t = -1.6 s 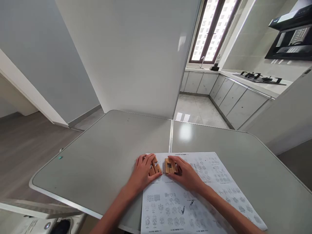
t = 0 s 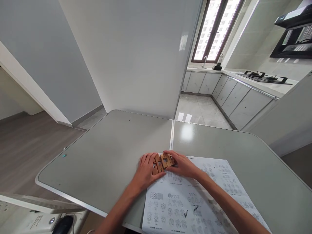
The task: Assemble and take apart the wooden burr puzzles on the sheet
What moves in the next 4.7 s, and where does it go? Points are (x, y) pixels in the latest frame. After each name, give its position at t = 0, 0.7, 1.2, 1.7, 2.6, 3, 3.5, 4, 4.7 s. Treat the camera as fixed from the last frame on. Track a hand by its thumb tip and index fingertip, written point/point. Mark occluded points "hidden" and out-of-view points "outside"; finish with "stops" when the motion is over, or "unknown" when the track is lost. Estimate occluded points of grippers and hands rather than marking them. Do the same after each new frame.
dark wooden piece with closed slot: (150, 167) (148, 166) (147, 165) (151, 164) (151, 164) (150, 165) (149, 166) (145, 168) (192, 186)
dark wooden notched piece: (155, 166) (153, 164) (153, 164) (155, 164) (155, 164) (154, 165) (153, 165) (149, 168) (198, 187)
dark wooden notched piece: (159, 164) (159, 162) (159, 162) (159, 162) (159, 162) (159, 163) (158, 163) (156, 166) (205, 188)
left hand: (164, 173)/(160, 154) (152, 176)/(147, 156) (154, 172)/(149, 155) (163, 169)/(160, 154) (161, 171)/(158, 154) (161, 171)/(158, 155) (160, 171)/(155, 153) (156, 174)/(150, 152) (211, 209)/(205, 169)
right hand: (168, 169)/(163, 153) (218, 206)/(215, 190) (224, 212)/(221, 198) (221, 212)/(218, 200) (224, 211)/(220, 200) (223, 211)/(219, 199) (222, 212)/(218, 200) (226, 211)/(221, 199) (224, 210)/(220, 199)

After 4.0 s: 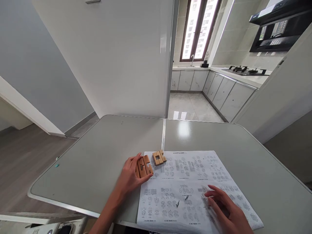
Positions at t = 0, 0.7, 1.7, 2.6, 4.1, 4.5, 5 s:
dark wooden piece with closed slot: (137, 169) (182, 180) (178, 176) (173, 170) (179, 174) (178, 176) (177, 176)
dark wooden notched piece: (142, 168) (188, 180) (188, 177) stops
dark wooden notched piece: (148, 165) (194, 180) (194, 179) (195, 174) (188, 188) (186, 191) (184, 188)
left hand: (149, 173)/(142, 153) (200, 198)/(193, 162) (181, 191)/(181, 164) (169, 174)/(171, 169) (177, 183)/(181, 170) (175, 184)/(178, 172) (173, 184)/(177, 172)
right hand: (212, 197)/(209, 188) (211, 197)/(208, 188) (197, 190)/(196, 182) (199, 182)/(201, 189) (193, 196)/(199, 209) (190, 197)/(199, 212) (189, 195)/(192, 207)

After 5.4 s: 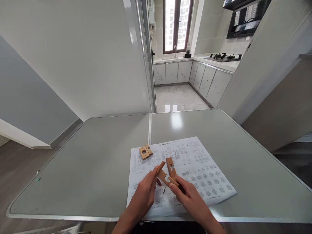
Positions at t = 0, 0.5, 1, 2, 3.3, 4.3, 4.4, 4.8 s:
dark wooden piece with closed slot: (160, 169) (160, 167) (162, 172) (160, 173) (160, 173) (156, 178) (156, 179) (160, 182)
dark wooden notched piece: (171, 168) (171, 168) (171, 168) (171, 168) (171, 169) (164, 171) (164, 172) (155, 183)
dark wooden notched piece: (167, 179) (166, 177) (162, 176) (159, 176) (162, 180) (153, 186) (153, 187) (153, 191)
left hand: (157, 180)/(161, 164) (156, 177)/(160, 161) (158, 182)/(163, 166) (157, 182)/(160, 167) (157, 180)/(161, 167) (152, 178)/(154, 181) (152, 179)/(154, 180) (150, 179)/(155, 176)
right hand: (169, 183)/(177, 193) (168, 181)/(175, 191) (164, 181)/(172, 191) (161, 181)/(169, 192) (173, 174)/(178, 175) (172, 175)/(175, 191) (172, 174)/(174, 190) (162, 186)/(164, 202)

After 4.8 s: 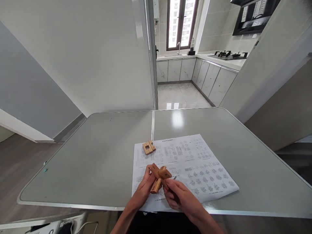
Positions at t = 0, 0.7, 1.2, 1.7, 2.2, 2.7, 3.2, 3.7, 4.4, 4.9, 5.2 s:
dark wooden piece with closed slot: (164, 174) (163, 183) (170, 175) (193, 145) (200, 139) stops
dark wooden notched piece: (159, 175) (159, 182) (167, 175) (193, 146) (199, 140) stops
dark wooden notched piece: (157, 183) (160, 186) (166, 178) (193, 146) (199, 141) stops
light wooden notched block: (145, 148) (145, 148) (145, 148) (145, 148) (145, 148) (145, 148) (145, 148) (145, 148) (146, 147) (150, 155) (163, 173)
light wooden notched block: (149, 147) (149, 147) (149, 147) (149, 147) (149, 147) (149, 147) (149, 147) (149, 147) (149, 146) (153, 155) (166, 172)
light wooden block with rounded neck: (153, 146) (153, 146) (153, 146) (153, 146) (153, 146) (153, 146) (153, 146) (153, 146) (152, 145) (157, 153) (171, 172)
left hand: (154, 172)/(158, 170) (156, 211)/(166, 170) (155, 182)/(156, 162) (146, 175)/(146, 170) (148, 175)/(148, 170) (147, 175)/(148, 171) (146, 175)/(147, 171) (146, 175)/(147, 171) (154, 154)/(148, 138) (158, 161)/(154, 145) (171, 184)/(169, 161)
right hand: (166, 178)/(167, 193) (168, 190)/(170, 207) (175, 182)/(173, 200) (196, 148)/(196, 158) (198, 140)/(197, 150) (187, 178)/(189, 187) (189, 180)/(189, 187) (193, 181)/(192, 187) (193, 179)/(197, 191) (190, 179)/(194, 190) (180, 179)/(183, 187)

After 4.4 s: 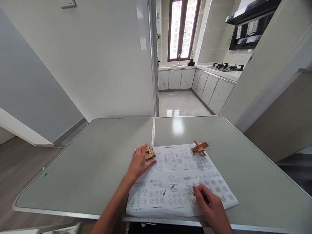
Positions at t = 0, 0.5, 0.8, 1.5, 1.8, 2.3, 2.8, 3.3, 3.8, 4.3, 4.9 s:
light wooden notched block: (147, 153) (151, 162) (163, 181) (160, 186) (159, 184) (156, 183) (156, 184) (158, 187) (159, 190) (159, 189) (156, 185)
light wooden notched block: (150, 153) (154, 162) (167, 180) (166, 185) stops
light wooden block with rounded neck: (153, 151) (158, 160) (171, 180) (172, 182) (176, 181) (173, 178) (161, 182) (158, 184) (159, 184) (159, 184) (155, 179)
left hand: (155, 161)/(150, 145) (159, 169)/(155, 152) (172, 194)/(169, 169) (167, 198)/(162, 176) (165, 196)/(158, 174) (161, 192)/(155, 173) (161, 193)/(156, 173) (164, 200)/(158, 176) (164, 204)/(159, 179) (164, 204)/(158, 179) (160, 195)/(154, 174)
right hand: (194, 188)/(198, 202) (190, 188)/(195, 201) (180, 188)/(183, 197) (173, 192)/(172, 189) (175, 184)/(176, 185) (174, 178)/(174, 179) (166, 183)/(162, 180) (164, 186)/(164, 183) (166, 187)/(164, 184) (165, 187)/(164, 182) (166, 190)/(168, 174)

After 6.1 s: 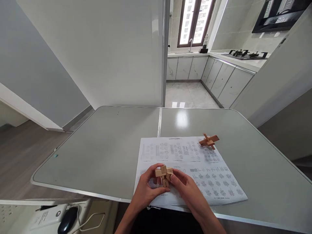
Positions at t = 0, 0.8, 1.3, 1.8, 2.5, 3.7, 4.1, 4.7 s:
light wooden notched block: (165, 177) (165, 178) (166, 179) (172, 174) (212, 157) (215, 156) stops
light wooden notched block: (166, 177) (167, 178) (167, 180) (173, 174) (212, 159) (216, 158) stops
light wooden block with rounded neck: (164, 172) (164, 174) (165, 177) (171, 171) (214, 155) (217, 156) stops
left hand: (170, 190)/(164, 167) (170, 193)/(164, 167) (172, 194)/(167, 170) (169, 188)/(166, 167) (166, 178)/(167, 173) (166, 176)/(168, 174) (167, 176)/(168, 175) (168, 174)/(169, 171)
right hand: (171, 175)/(165, 170) (172, 174)/(167, 177) (172, 174)/(170, 185) (180, 170)/(177, 182) (211, 158)/(212, 159) (188, 175)/(188, 182) stops

